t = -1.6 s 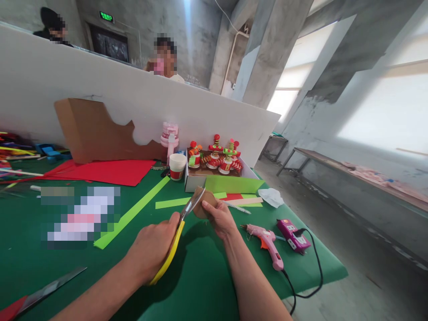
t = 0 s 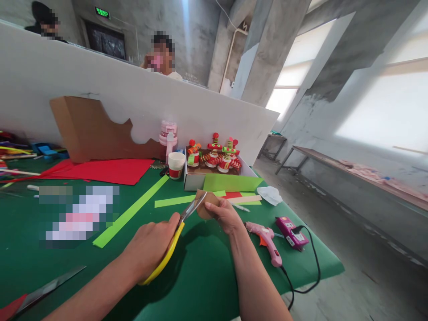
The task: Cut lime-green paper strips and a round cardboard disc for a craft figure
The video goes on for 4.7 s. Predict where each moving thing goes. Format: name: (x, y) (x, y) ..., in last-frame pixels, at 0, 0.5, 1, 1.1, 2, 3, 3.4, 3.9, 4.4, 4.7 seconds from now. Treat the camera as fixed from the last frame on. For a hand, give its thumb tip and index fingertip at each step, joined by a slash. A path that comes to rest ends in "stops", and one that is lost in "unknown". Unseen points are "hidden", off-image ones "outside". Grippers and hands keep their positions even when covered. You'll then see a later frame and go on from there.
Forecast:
left hand: (170, 234)/(176, 230) (173, 232)/(177, 226) (177, 234)/(182, 228) (177, 234)/(181, 229) (183, 227)/(180, 227) (174, 231)/(177, 227) (172, 229)/(177, 226) (174, 229)/(177, 225) stops
right hand: (204, 204)/(201, 200) (208, 195)/(205, 192) (203, 193)/(205, 191) (203, 194)/(205, 191) (197, 197)/(199, 193) (200, 199)/(201, 193) (198, 199)/(199, 195) (197, 201)/(198, 199) (198, 202)/(199, 195) (199, 201)/(200, 196)

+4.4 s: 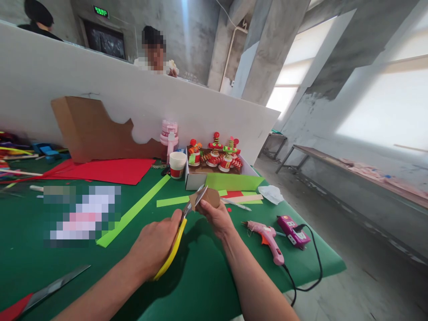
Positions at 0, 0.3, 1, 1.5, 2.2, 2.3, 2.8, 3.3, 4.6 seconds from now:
right hand: (200, 201)/(201, 195) (201, 201)/(202, 195) (204, 203)/(203, 196) (205, 195)/(204, 193) (203, 199)/(200, 198) (204, 199)/(200, 198) (205, 200)/(202, 198) (205, 193)/(208, 193) (201, 196)/(204, 196)

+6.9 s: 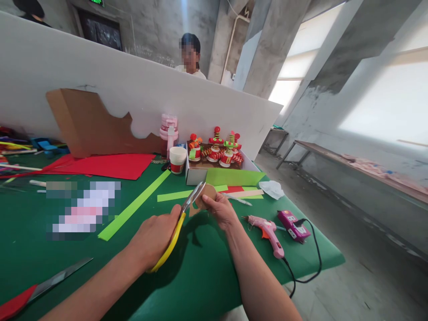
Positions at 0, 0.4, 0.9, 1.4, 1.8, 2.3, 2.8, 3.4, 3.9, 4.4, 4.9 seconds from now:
curved cardboard offcut: hidden hidden hidden hidden hidden hidden hidden (189, 213) (185, 213) (186, 214) (181, 219)

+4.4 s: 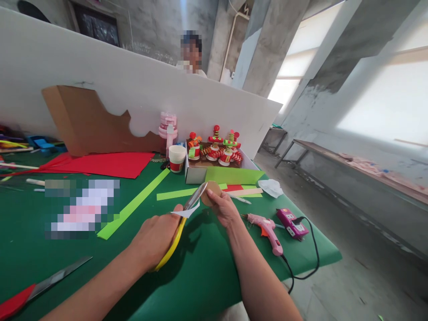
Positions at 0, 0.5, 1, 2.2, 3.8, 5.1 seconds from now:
round brown cardboard disc: (211, 193) (208, 196) (208, 197) (207, 197) (207, 198) (211, 202)
curved cardboard offcut: (186, 212) (181, 218) (181, 217) (179, 223) (168, 223) (131, 213)
right hand: (207, 190)/(204, 188) (203, 195)/(201, 192) (203, 195)/(202, 192) (201, 197)/(199, 195) (203, 196)/(201, 194) (208, 201)/(206, 199)

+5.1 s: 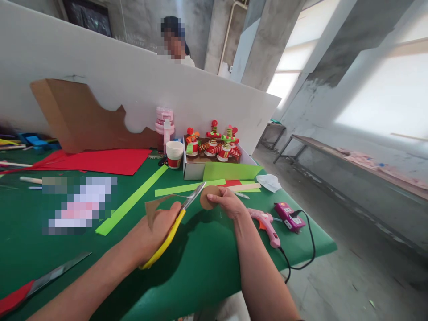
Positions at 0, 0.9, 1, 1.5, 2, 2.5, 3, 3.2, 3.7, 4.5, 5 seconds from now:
scissors with yellow and red handles: hidden (180, 205) (181, 205) (182, 206) (182, 207) (182, 207) (180, 200) (162, 192) (168, 240) stops
round brown cardboard disc: (209, 197) (210, 192) (209, 192) (205, 196) (205, 196) (206, 197) (207, 196) (212, 191) (207, 190) (200, 195) (203, 191)
right hand: (206, 196)/(205, 194) (206, 187)/(205, 185) (204, 187)/(204, 187) (202, 189)/(201, 190) (202, 190)/(201, 190) (202, 191)/(200, 190) (202, 189)/(202, 188) (214, 181)/(214, 181) (210, 184)/(210, 179) (201, 191)/(200, 190) (208, 186)/(207, 180)

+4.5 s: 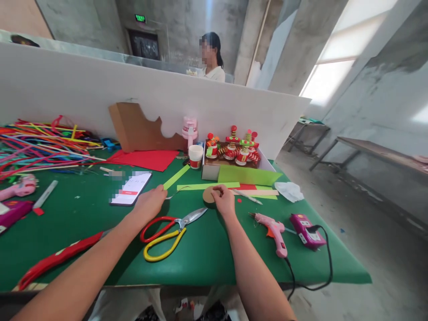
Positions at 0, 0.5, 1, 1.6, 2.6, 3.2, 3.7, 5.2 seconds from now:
scissors with yellow and red handles: (181, 224) (181, 224) (181, 224) (181, 224) (167, 235) (80, 201) hidden (82, 201)
round brown cardboard disc: (210, 194) (214, 191) (213, 194) (197, 216) (203, 196) (198, 200) (201, 201) (198, 197)
long lime-green paper strip: (171, 181) (171, 181) (164, 192) (184, 184) (193, 186) stops
white pen: (251, 198) (251, 198) (251, 198) (251, 198) (251, 198) (251, 198) (251, 198) (229, 200)
right hand: (212, 191)/(212, 190) (219, 187)/(220, 182) (219, 189)/(219, 186) (200, 204)/(199, 201) (210, 192)/(208, 190) (196, 207)/(197, 203) (217, 187)/(216, 174) (235, 203)/(237, 197)

